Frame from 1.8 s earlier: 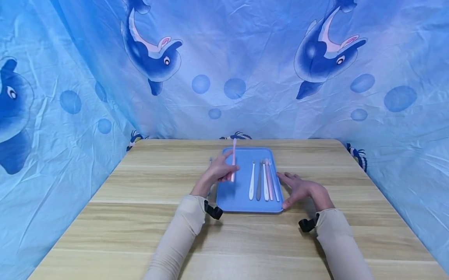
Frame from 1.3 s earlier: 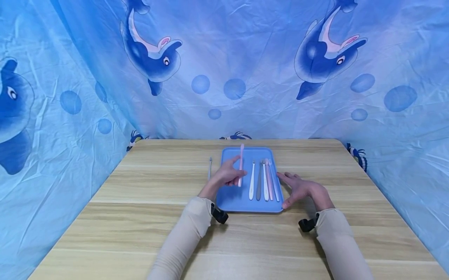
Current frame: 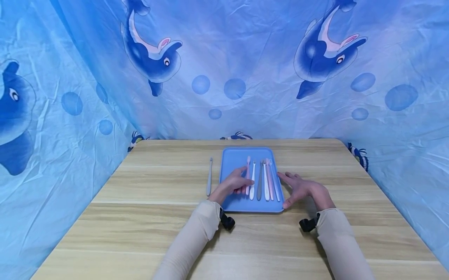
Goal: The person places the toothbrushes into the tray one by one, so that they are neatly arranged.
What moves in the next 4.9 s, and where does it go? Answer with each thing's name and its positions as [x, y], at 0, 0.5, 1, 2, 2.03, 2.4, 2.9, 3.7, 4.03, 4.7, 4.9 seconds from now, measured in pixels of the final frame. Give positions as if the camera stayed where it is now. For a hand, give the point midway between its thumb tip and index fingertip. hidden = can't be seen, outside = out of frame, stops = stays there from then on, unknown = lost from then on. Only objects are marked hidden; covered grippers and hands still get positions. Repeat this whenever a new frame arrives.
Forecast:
left hand: [247, 175] [247, 176] [246, 177] [245, 174] [245, 173] [240, 165] [229, 155] [213, 153] [205, 154] [202, 161] [203, 164]

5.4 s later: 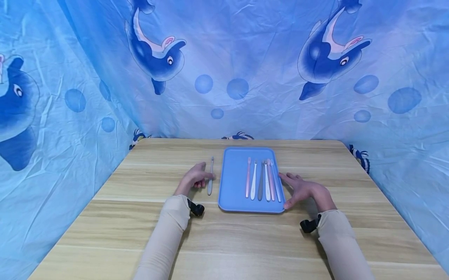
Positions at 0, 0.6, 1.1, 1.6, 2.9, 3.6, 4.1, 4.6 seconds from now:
light gray toothbrush: [211, 176] [210, 176] [209, 176] [207, 169] [215, 161] [220, 161] [226, 162] [232, 164]
left hand: [204, 170] [207, 173] [207, 172] [204, 165] [213, 155] [219, 156] [225, 157] [231, 158]

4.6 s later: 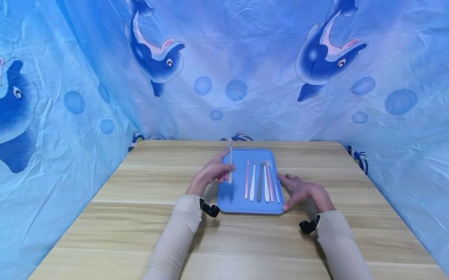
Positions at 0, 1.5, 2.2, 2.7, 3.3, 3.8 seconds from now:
light gray toothbrush: [231, 165] [241, 173] [243, 177] [242, 179] stops
left hand: [230, 159] [240, 168] [242, 174] [241, 176] [237, 171] [226, 169]

